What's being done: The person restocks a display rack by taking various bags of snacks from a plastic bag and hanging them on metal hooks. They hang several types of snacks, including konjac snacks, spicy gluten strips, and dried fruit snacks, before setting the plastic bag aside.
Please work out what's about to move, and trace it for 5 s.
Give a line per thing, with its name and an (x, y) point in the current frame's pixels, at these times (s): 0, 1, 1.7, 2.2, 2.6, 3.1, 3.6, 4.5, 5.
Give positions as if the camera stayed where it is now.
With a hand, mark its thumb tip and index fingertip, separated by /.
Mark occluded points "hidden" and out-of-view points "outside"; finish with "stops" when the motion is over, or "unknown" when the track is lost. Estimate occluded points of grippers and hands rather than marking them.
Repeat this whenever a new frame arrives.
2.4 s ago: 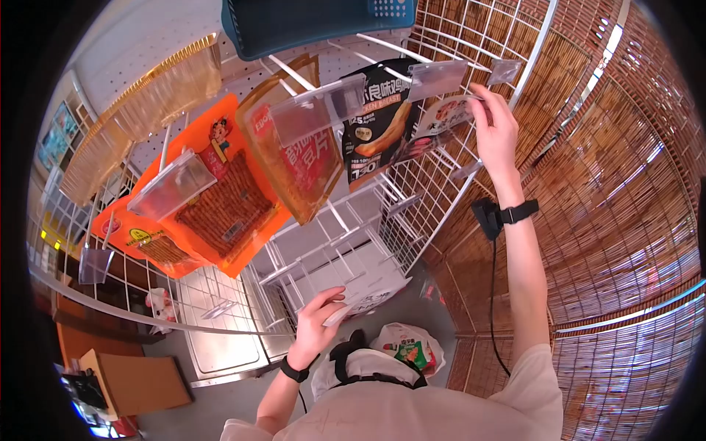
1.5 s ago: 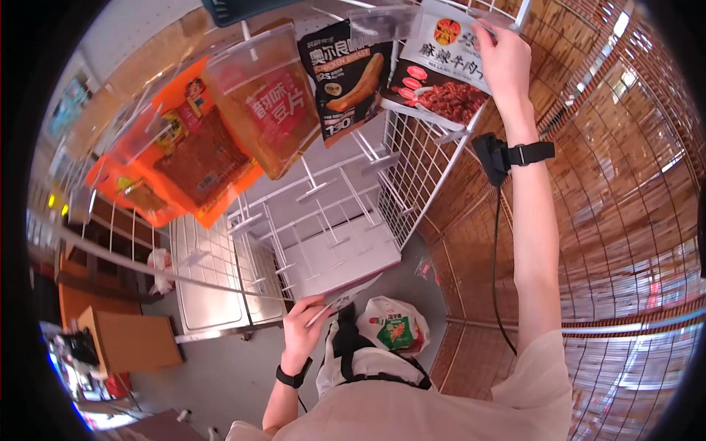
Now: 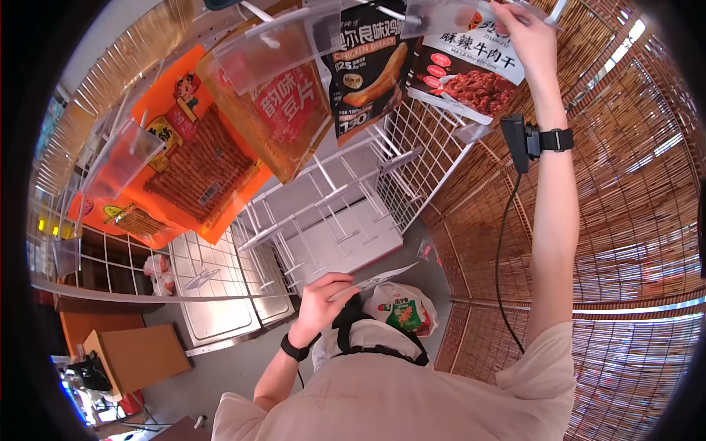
white spicy beef jerky pouch: (468, 61) (462, 50) outside outside outside outside outside hidden hidden
white spicy beef jerky pouch: (375, 280) (401, 255) (416, 217) (457, 76) (453, 56) (463, 55) (464, 55) (442, 63) hidden
left hand: (355, 292)/(352, 286) (368, 267)/(365, 261) (393, 234)/(390, 224) (341, 256)/(338, 248) (329, 260)/(327, 254) (324, 262)/(322, 257) (329, 262)/(329, 257) (317, 281)/(317, 278) (355, 320)/(352, 314)
right hand: (498, 7)/(503, 13) (481, 39)/(503, 15) (451, 186)/(447, 179) (494, 59)/(496, 47) (485, 29)/(498, 10) (512, 22)/(512, 16) (503, 17)/(503, 15) (468, 19)/(496, 3) (471, 231)/(470, 224)

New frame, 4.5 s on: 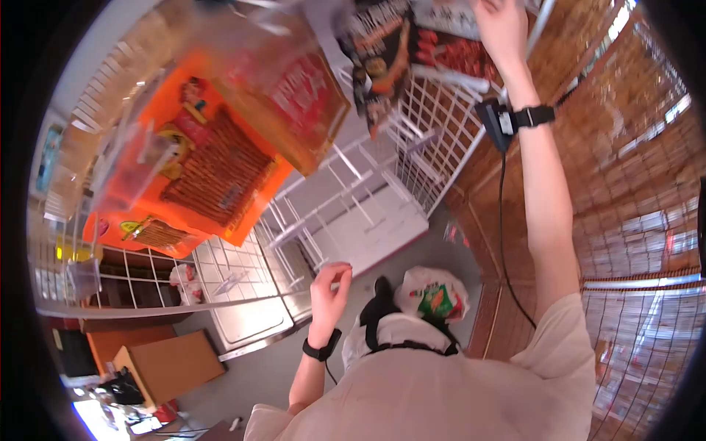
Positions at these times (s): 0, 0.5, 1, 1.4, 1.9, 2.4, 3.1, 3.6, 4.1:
green and white konjac snack pouch: (434, 300) (434, 300) (434, 300) (429, 296) (427, 294) (416, 298) (406, 303) (415, 303) (422, 302)
left hand: (349, 273)/(349, 270) (389, 309)/(386, 303) (436, 314)/(434, 306) (419, 304)/(412, 298) (421, 301)/(417, 301) (408, 308)/(402, 307) (401, 311)/(397, 309) (410, 314)/(400, 313) (407, 307)/(407, 308)
right hand: outside (500, 208)/(497, 201) (441, 309)/(446, 303) (434, 304)/(447, 296) (423, 306)/(425, 306) (441, 299)/(451, 293) (424, 297)/(431, 298) (420, 297)/(421, 297) (427, 300)/(427, 300)

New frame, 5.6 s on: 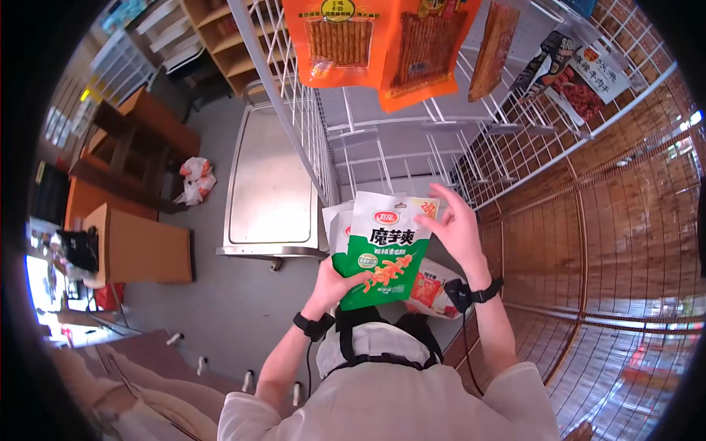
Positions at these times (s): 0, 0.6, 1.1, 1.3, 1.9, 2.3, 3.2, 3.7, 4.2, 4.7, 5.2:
green and white konjac snack pouch: (385, 249) (386, 217) (376, 187) (336, 125) (359, 143) (326, 162) (315, 145) (322, 148) (331, 134) (250, 127) (250, 127)
green and white konjac snack pouch: (341, 237) (345, 224) (331, 241) (326, 240) (292, 241) (282, 242) (284, 227) (282, 226) (288, 236) (297, 240) (298, 239)
green and white konjac snack pouch: hidden hidden (316, 197) (313, 194) (281, 197) (268, 201) (277, 186) (281, 183) (281, 199) (294, 202) (303, 199)
left hand: (370, 276)/(365, 259) (364, 260)/(362, 244) (341, 265)/(336, 245) (321, 261)/(319, 246) (284, 258)/(283, 245) (275, 258)/(273, 247) (275, 244)/(275, 231) (274, 240)/(274, 230) (277, 250)/(277, 240) (282, 253)/(285, 242) (281, 254)/(284, 245)
right hand: (421, 219)/(433, 189) (416, 201)/(416, 195) (416, 163)/(417, 158) (428, 152)/(430, 143) (382, 166)/(373, 152) (367, 164)/(361, 149) (374, 140)/(376, 134) (369, 131)/(379, 124) (368, 123)/(376, 116) (375, 190)/(373, 177) (330, 223)/(339, 210)

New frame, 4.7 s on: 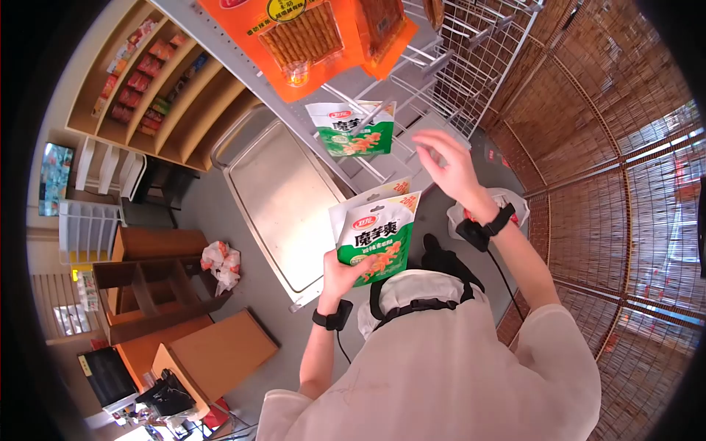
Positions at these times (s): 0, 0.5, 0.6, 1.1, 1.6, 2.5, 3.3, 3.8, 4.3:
green and white konjac snack pouch: (375, 239) (385, 235) (387, 233) (385, 233) (376, 150) (336, 132) (325, 151) (330, 141) (328, 138)
green and white konjac snack pouch: (351, 209) (362, 199) (361, 207) (342, 232) (334, 265) (330, 256) (328, 251) (334, 264) (369, 239)
left hand: (373, 258)/(367, 248) (376, 259)/(372, 250) (378, 255)/(372, 248) (368, 251)/(359, 246) (338, 281)/(329, 277) (334, 272)/(327, 269) (330, 268)/(323, 265) (333, 281)/(324, 275) (363, 253)/(356, 246)
right hand: (422, 151)/(415, 142) (412, 200)/(414, 184) (407, 197)/(410, 182) (379, 192)/(376, 189) (377, 158)/(371, 149) (351, 137)/(348, 124) (329, 129)/(334, 115) (347, 140)/(344, 122) (374, 217)/(370, 210)

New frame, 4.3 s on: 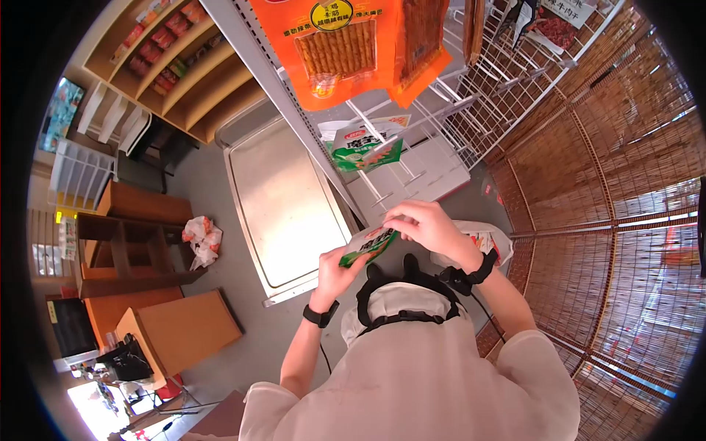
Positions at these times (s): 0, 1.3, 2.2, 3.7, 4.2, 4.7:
green and white konjac snack pouch: (370, 245) (374, 175) (364, 154) (359, 149) stops
left hand: (366, 257)/(360, 248) (340, 269)/(334, 263) (333, 288)/(329, 280) (420, 294)/(411, 290) (473, 255)/(470, 254) (453, 249)/(443, 245)
right hand: (389, 226)/(387, 218) (384, 154)/(391, 143) (376, 136)/(384, 131) (474, 260)/(474, 253) (487, 259)/(488, 257) (465, 249)/(468, 251)

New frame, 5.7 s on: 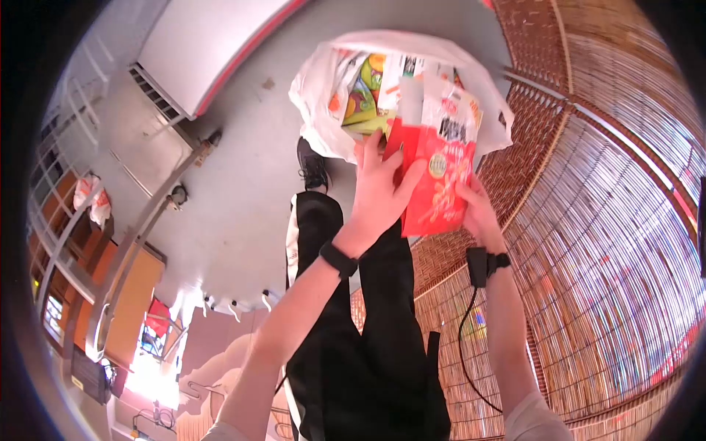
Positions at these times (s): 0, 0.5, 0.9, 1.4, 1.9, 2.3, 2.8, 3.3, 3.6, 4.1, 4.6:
red and white konjac snack pouch: (441, 160) outside hidden hidden hidden hidden hidden hidden hidden hidden hidden
bunch of red and white konjac pouches: (406, 132) (284, 423) hidden hidden hidden hidden hidden hidden hidden hidden hidden
left hand: (420, 167)/(403, 154) outside/(380, 429) unknown
right hand: (456, 183)/(449, 164) (478, 407)/(497, 364) unknown

